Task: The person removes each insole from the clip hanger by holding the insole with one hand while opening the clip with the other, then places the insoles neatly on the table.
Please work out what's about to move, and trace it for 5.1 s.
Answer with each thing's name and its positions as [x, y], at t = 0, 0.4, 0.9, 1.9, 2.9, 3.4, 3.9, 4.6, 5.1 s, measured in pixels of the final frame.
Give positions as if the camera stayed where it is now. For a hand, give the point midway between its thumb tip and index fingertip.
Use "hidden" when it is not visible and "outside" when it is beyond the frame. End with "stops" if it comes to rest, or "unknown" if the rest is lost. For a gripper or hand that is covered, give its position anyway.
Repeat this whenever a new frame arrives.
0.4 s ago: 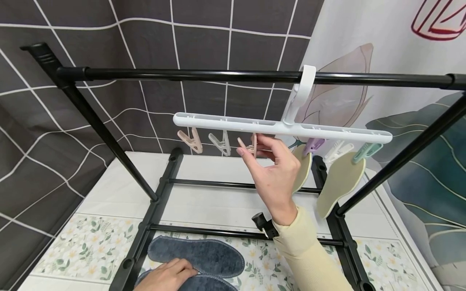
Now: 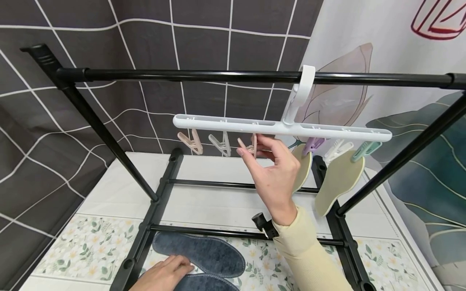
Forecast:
white clip hanger: [283, 129] [283, 129] [279, 128] [271, 127] [271, 127] [273, 127] [272, 126] stops
pale yellow insole: [302, 168] [302, 168] [302, 168] [302, 168] [302, 168] [302, 168] [302, 168] [284, 179] [284, 179]
left hand: [195, 289] outside outside [220, 268] [232, 198] [249, 184] [274, 181] [284, 180] [287, 184]
right hand: [251, 143] [251, 143] [250, 142] [268, 151] [315, 152] [312, 150] [309, 146] [307, 144] [305, 142]

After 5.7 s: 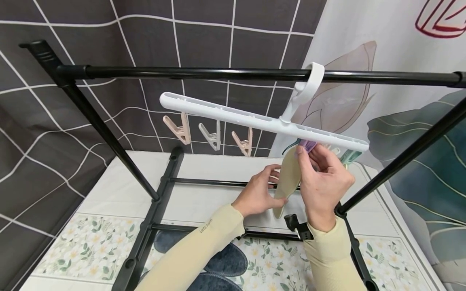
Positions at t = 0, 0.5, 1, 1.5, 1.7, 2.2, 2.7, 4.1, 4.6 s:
pale yellow insole: [288, 179] [287, 179] [286, 180] [286, 181] [285, 181] [278, 183] [277, 182] [284, 200] [288, 210]
left hand: [288, 184] [287, 184] [285, 185] [284, 186] [282, 187] [277, 184] [273, 185] [276, 203] [283, 213]

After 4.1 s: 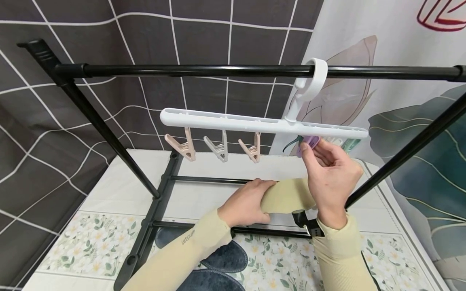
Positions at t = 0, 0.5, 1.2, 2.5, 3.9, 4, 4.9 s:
pale yellow insole: [282, 197] [286, 208] [289, 220] [297, 246] [301, 257] stops
left hand: [276, 200] [283, 210] [288, 222] [295, 249] [293, 263] stops

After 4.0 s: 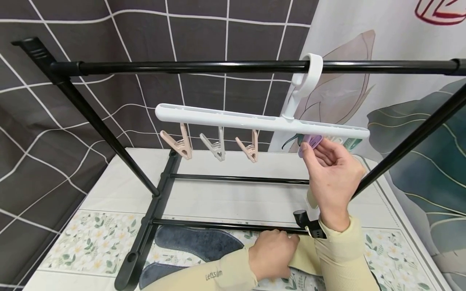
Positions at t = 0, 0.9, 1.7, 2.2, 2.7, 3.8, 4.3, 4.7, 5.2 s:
left hand: [292, 260] [295, 259] [293, 255] [293, 254] [293, 252] [300, 215] [308, 199] [309, 193] [306, 189]
right hand: [314, 140] [313, 141] [312, 140] [316, 140] [317, 143] [364, 159] [377, 151] [365, 136] [356, 135]

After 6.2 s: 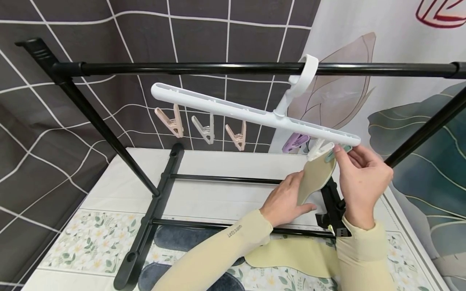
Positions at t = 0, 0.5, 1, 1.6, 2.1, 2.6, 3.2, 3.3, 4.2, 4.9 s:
pale yellow insole: [315, 176] [315, 176] [315, 177] [312, 179] [309, 179] [308, 180] [308, 180] [307, 180] [303, 180] [301, 182]
left hand: [314, 188] [313, 185] [313, 184] [313, 185] [312, 185] [311, 185] [311, 186] [310, 186] [307, 187] [303, 185]
right hand: [347, 143] [348, 145] [348, 147] [350, 147] [350, 147] [351, 147] [353, 146] [352, 146] [354, 145] [359, 145]

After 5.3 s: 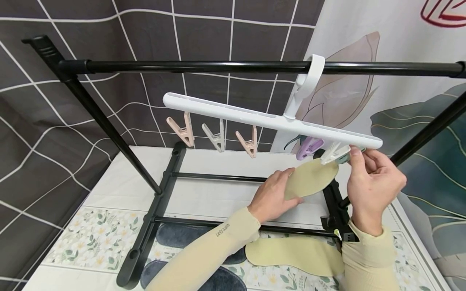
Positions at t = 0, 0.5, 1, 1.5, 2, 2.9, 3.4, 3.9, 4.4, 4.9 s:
pale yellow insole: [304, 181] [301, 181] [298, 186] [296, 190] [296, 197] [292, 215] [296, 230] [299, 246] [302, 257] [307, 266]
left hand: [302, 184] [298, 184] [295, 189] [293, 192] [292, 198] [288, 217] [292, 231] [296, 248] [299, 260] [301, 274]
right hand: [363, 145] [364, 145] [365, 146] [366, 145] [370, 144] [373, 143] stops

